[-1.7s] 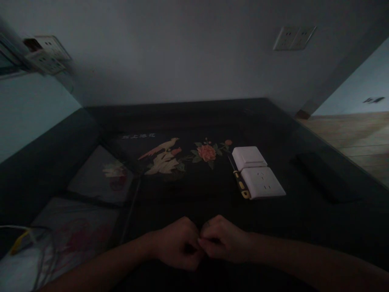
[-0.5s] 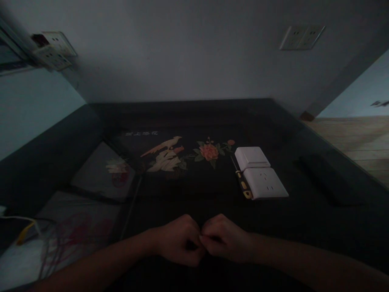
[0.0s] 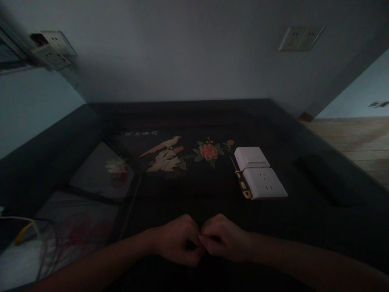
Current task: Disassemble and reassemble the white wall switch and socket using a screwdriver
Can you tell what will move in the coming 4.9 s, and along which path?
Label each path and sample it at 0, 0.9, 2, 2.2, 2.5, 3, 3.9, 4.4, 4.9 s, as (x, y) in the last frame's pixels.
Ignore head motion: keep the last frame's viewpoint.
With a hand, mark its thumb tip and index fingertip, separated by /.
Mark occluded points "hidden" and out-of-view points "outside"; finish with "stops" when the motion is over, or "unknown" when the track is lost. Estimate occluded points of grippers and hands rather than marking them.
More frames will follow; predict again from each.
black and yellow screwdriver: (240, 178) (240, 178) hidden hidden hidden (235, 169) (287, 158) (271, 163) (223, 169)
white wall socket box: (264, 182) (264, 182) (264, 182) (264, 182) (264, 182) (264, 182) (264, 182) (255, 184) (200, 186)
white wall switch box: (250, 157) (250, 157) (250, 157) (250, 157) (250, 157) (250, 157) (250, 157) (246, 158) (206, 158)
left hand: (196, 253)/(186, 255) (197, 253)/(186, 253) (206, 223)/(195, 241) (207, 223)/(194, 240) (208, 222)/(197, 241) (209, 221)/(197, 240) (222, 193)/(225, 188) (251, 174)/(233, 152) (197, 170)/(197, 152)
right hand: (198, 244)/(214, 249) (198, 244)/(215, 248) (230, 175)/(231, 169) (230, 177)/(230, 168) (229, 178)/(229, 169) (227, 182)/(227, 172) (283, 149)/(279, 147) (267, 155)/(263, 153) (221, 169)/(223, 154)

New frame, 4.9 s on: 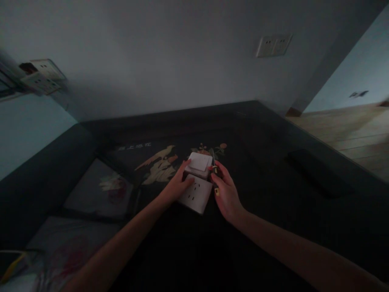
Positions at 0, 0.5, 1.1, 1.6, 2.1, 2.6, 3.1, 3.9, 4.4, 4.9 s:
black and yellow screwdriver: (215, 174) (224, 184) (217, 197) (219, 197) (224, 198) (232, 204) (233, 209) (230, 220) (228, 230) (228, 237)
white wall socket box: (195, 193) (196, 192) (188, 201) (186, 200) (186, 204) (185, 203) (186, 207) (185, 212) (185, 214) (194, 228)
left hand: (191, 177)/(190, 159) (199, 215)/(183, 180) (195, 220)/(176, 182) (177, 223)/(184, 186) (184, 228)/(190, 187) (183, 228)/(184, 183) (183, 231)/(188, 186) (188, 239)/(193, 191) (184, 235)/(192, 192) (195, 262)/(199, 198)
right hand: (213, 173)/(215, 159) (222, 182)/(215, 180) (211, 198)/(206, 194) (213, 198)/(206, 196) (223, 202)/(214, 198) (233, 207)/(221, 202) (236, 210)/(220, 205) (242, 222)/(225, 228) (229, 228)/(218, 227) (228, 237)/(216, 234)

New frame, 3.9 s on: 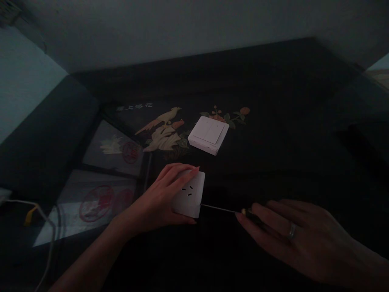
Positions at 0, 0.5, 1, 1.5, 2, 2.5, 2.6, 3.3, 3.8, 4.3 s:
black and yellow screwdriver: (250, 214) (243, 221) (242, 231) (259, 215) (254, 210) (250, 210) (248, 210) (241, 191) (236, 193) (224, 197)
white wall socket box: (188, 193) (187, 196) (198, 215) (193, 209) (192, 209) (192, 210) (192, 210) (185, 220) (190, 239) (190, 262)
left hand: (191, 216)/(201, 168) (187, 212)/(199, 169) (197, 243)/(207, 179) (196, 243)/(203, 178) (193, 235)/(204, 179) (195, 241)/(204, 180) (195, 241)/(203, 180) (180, 271)/(198, 181) outside/(207, 194) outside/(220, 221)
right hand: (269, 222)/(240, 221) (244, 219)/(228, 213) (242, 230)/(227, 224) (262, 213)/(242, 204) (275, 215)/(246, 206) (263, 214)/(241, 206) (259, 214)/(240, 207) (250, 196)/(233, 185) (243, 202)/(229, 195) (219, 225)/(212, 227)

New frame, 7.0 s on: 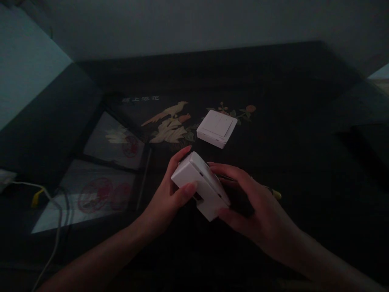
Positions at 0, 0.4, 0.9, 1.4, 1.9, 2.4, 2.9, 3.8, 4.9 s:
white wall socket box: (201, 185) (202, 188) (203, 188) (203, 187) (200, 185) (201, 187) (200, 185) (198, 177) (199, 180)
left hand: (196, 181)/(188, 151) (205, 185)/(194, 157) (217, 200)/(197, 156) (220, 205)/(200, 161) (220, 205)/(199, 163) (217, 202)/(199, 164) (221, 207)/(202, 165) (217, 199)/(200, 160) (220, 197)/(200, 162)
right hand: (209, 209)/(208, 172) (220, 206)/(207, 170) (221, 208)/(204, 168) (224, 214)/(208, 162) (223, 212)/(209, 160) (223, 210)/(204, 168) (223, 211)/(203, 167) (219, 203)/(210, 158) (216, 200)/(203, 164)

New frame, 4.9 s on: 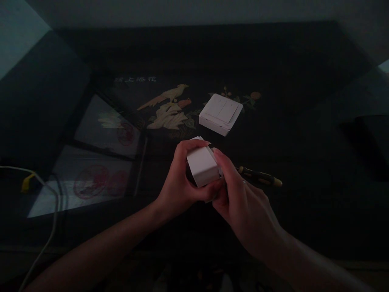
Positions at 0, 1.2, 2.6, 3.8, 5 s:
left hand: (224, 183)/(205, 148) (214, 171)/(194, 141) (221, 191)/(195, 133) (220, 189)/(198, 136) (222, 188)/(200, 144)
right hand: (220, 187)/(209, 148) (222, 187)/(205, 160) (226, 194)/(210, 158) (223, 180)/(213, 152) (220, 176)/(203, 137)

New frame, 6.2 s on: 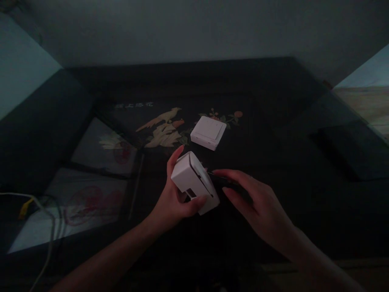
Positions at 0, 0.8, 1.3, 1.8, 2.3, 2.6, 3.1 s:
white wall socket box: (195, 182) (203, 184) (202, 188) (204, 191) (201, 189) (200, 186) (197, 184)
left hand: (209, 197)/(183, 150) (186, 169)/(192, 155) (207, 192)/(194, 157) (214, 198)/(202, 163) (217, 204)/(203, 166) (215, 203)/(203, 169) (213, 201)/(202, 169)
right hand: (222, 191)/(215, 174) (221, 199)/(213, 166) (214, 205)/(205, 165) (219, 210)/(205, 164) (221, 210)/(198, 173) (220, 208)/(198, 171) (211, 205)/(196, 173)

